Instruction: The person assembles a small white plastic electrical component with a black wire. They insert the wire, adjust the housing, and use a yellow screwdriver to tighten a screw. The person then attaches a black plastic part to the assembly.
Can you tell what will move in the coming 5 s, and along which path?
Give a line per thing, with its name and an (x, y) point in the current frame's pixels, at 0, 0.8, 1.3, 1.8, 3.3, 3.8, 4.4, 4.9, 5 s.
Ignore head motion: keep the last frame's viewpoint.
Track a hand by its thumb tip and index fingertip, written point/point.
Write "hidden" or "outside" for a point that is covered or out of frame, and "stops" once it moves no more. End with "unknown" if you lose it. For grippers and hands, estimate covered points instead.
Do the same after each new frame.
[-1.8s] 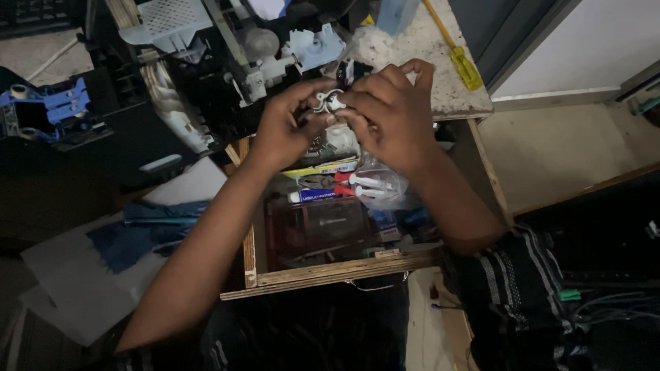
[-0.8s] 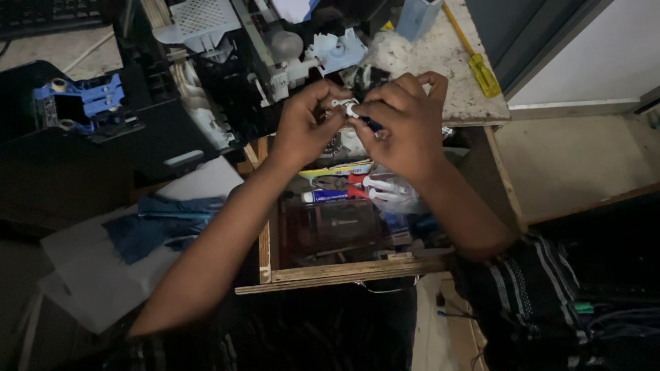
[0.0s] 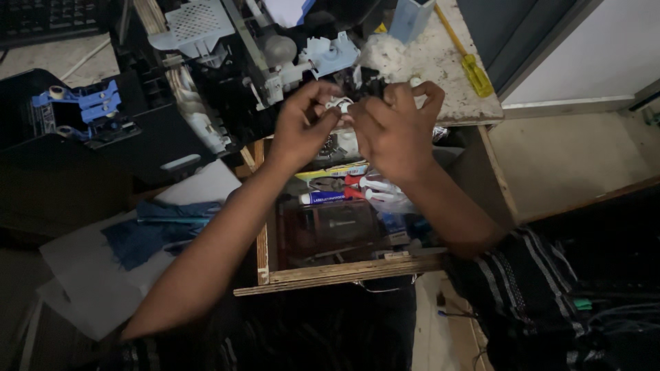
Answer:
left hand: (338, 112)/(340, 93) (335, 122)/(346, 87) (341, 125)/(351, 90) (336, 111)/(348, 93) (337, 114)/(352, 96) (338, 114)/(348, 95) (336, 124)/(352, 96) (328, 129)/(354, 101) (327, 130)/(353, 102)
right hand: (352, 120)/(354, 109) (343, 130)/(355, 106) (354, 117)/(363, 109) (349, 120)/(353, 115) (363, 117)/(353, 116) (363, 119)/(350, 118) (353, 120)/(351, 120) (358, 124)/(349, 132) (358, 125)/(346, 126)

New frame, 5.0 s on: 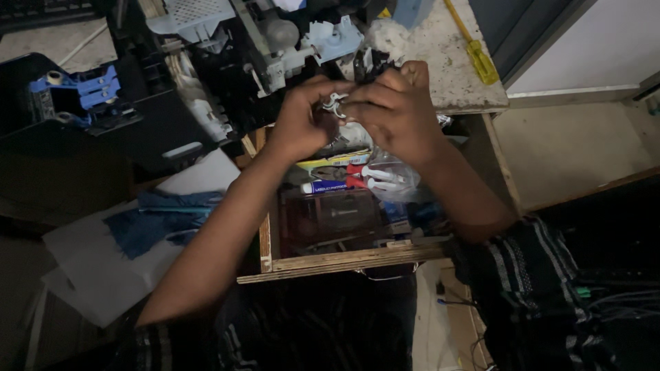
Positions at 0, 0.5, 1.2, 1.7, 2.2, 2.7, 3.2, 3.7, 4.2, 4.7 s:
left hand: (327, 119)/(353, 88) (342, 120)/(355, 91) (345, 117)/(349, 78) (339, 105)/(345, 80) (339, 109)/(346, 79) (342, 106)/(344, 75) (339, 114)/(351, 75) (330, 116)/(349, 75) stops
right hand: (358, 112)/(346, 114) (357, 113)/(354, 113) (354, 108)/(355, 98) (355, 107)/(348, 103) (354, 106)/(347, 103) (355, 106)/(356, 95) (357, 102)/(356, 95) stops

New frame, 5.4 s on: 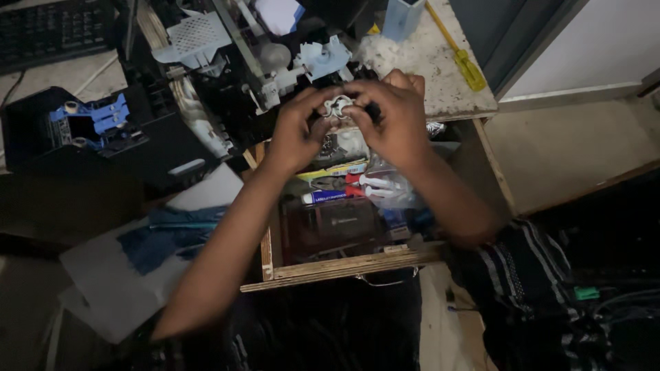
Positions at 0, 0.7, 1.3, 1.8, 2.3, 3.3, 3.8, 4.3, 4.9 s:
right hand: (348, 111)/(349, 92) (359, 118)/(347, 117) (357, 111)/(352, 101) (355, 113)/(351, 107) (348, 118)/(343, 109) (349, 123)/(347, 114) (346, 119)/(345, 122) (348, 123)/(342, 121) (348, 111)/(343, 115)

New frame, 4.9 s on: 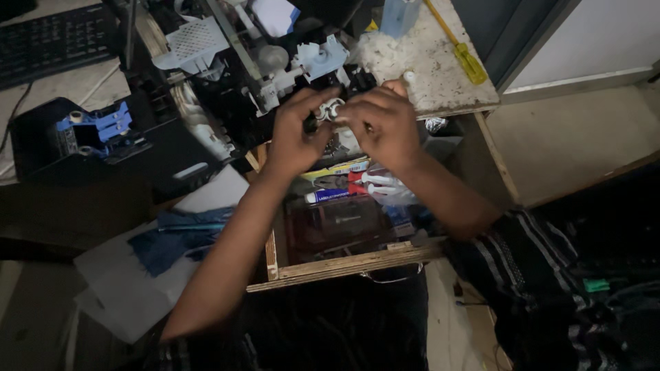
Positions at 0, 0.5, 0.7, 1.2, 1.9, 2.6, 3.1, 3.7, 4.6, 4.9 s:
small white plastic component with black wire: (331, 110) (327, 114) (327, 117) (335, 110) (346, 109) (341, 105) (335, 106) (341, 118) (356, 153) (356, 143)
left hand: (328, 126)/(339, 88) (328, 131)/(336, 95) (330, 134)/(337, 99) (342, 132)/(331, 94) (347, 134)/(336, 96) (341, 122)/(333, 88) (343, 128)/(329, 89) (344, 142)/(333, 102) (350, 171)/(349, 134) (348, 153)/(335, 115)
right hand: (344, 112)/(339, 116) (339, 127)/(337, 112) (340, 129)/(338, 122) (348, 116)/(348, 104) (366, 107)/(362, 103) (356, 116)/(354, 103) (349, 117)/(345, 102) (356, 128)/(354, 115) (373, 151)/(365, 141) (375, 130)/(370, 117)

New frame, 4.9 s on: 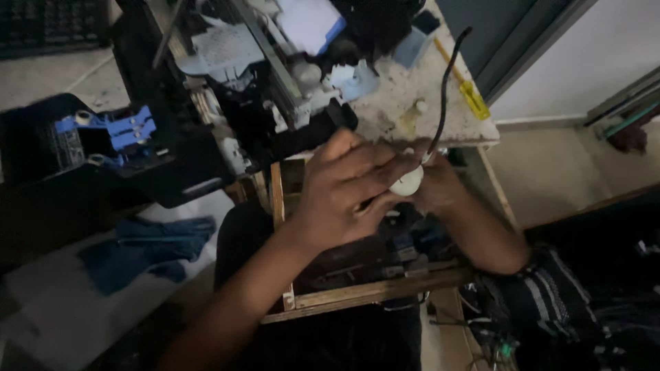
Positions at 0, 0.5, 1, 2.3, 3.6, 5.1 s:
small white plastic component with black wire: (407, 180) (403, 178) (399, 173) (424, 186) (385, 154) (380, 145)
left hand: (411, 194)/(417, 159) (399, 199)/(405, 158) (402, 194)/(402, 152) (418, 215)/(432, 168) (380, 170)/(370, 134) (370, 147)/(373, 126)
right hand: (412, 164)/(409, 152) (409, 168)/(406, 160) (408, 175)/(409, 160) (424, 172)/(429, 170) (399, 182)/(413, 163) (400, 149)/(400, 141)

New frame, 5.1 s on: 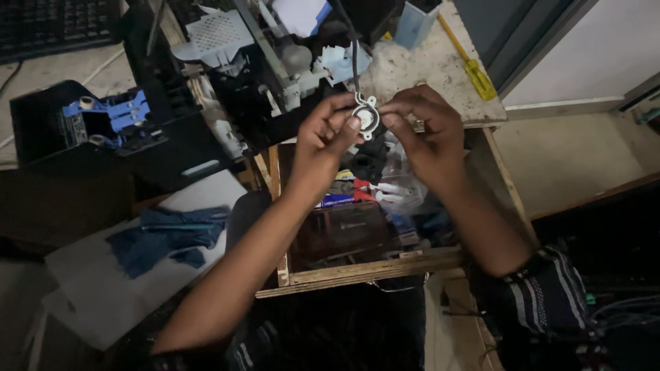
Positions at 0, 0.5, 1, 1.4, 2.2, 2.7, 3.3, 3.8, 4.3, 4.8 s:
small white plastic component with black wire: (365, 117) (365, 119) (353, 119) (359, 118) (354, 120) (349, 120) (351, 120) (354, 122) stops
long yellow screwdriver: (466, 58) (466, 58) (466, 58) (471, 59) (448, 71) (561, 94) (477, 231) (406, 275) (445, 264) (435, 273)
left hand: (356, 120)/(360, 99) (360, 124)/(358, 101) (348, 121)/(345, 101) (352, 121)/(347, 104) (350, 121)/(347, 106) (344, 121)/(339, 104) (345, 123)/(339, 106) (348, 128)/(342, 111) stops
right hand: (384, 120)/(383, 111) (378, 116)/(384, 99) (498, 39)/(500, 36) (470, 82)/(482, 67) (464, 92)/(452, 84) (611, 105)/(577, 92) (471, 224)/(453, 199) (407, 241)/(392, 222) (432, 243)/(420, 215) (438, 226)/(414, 215)

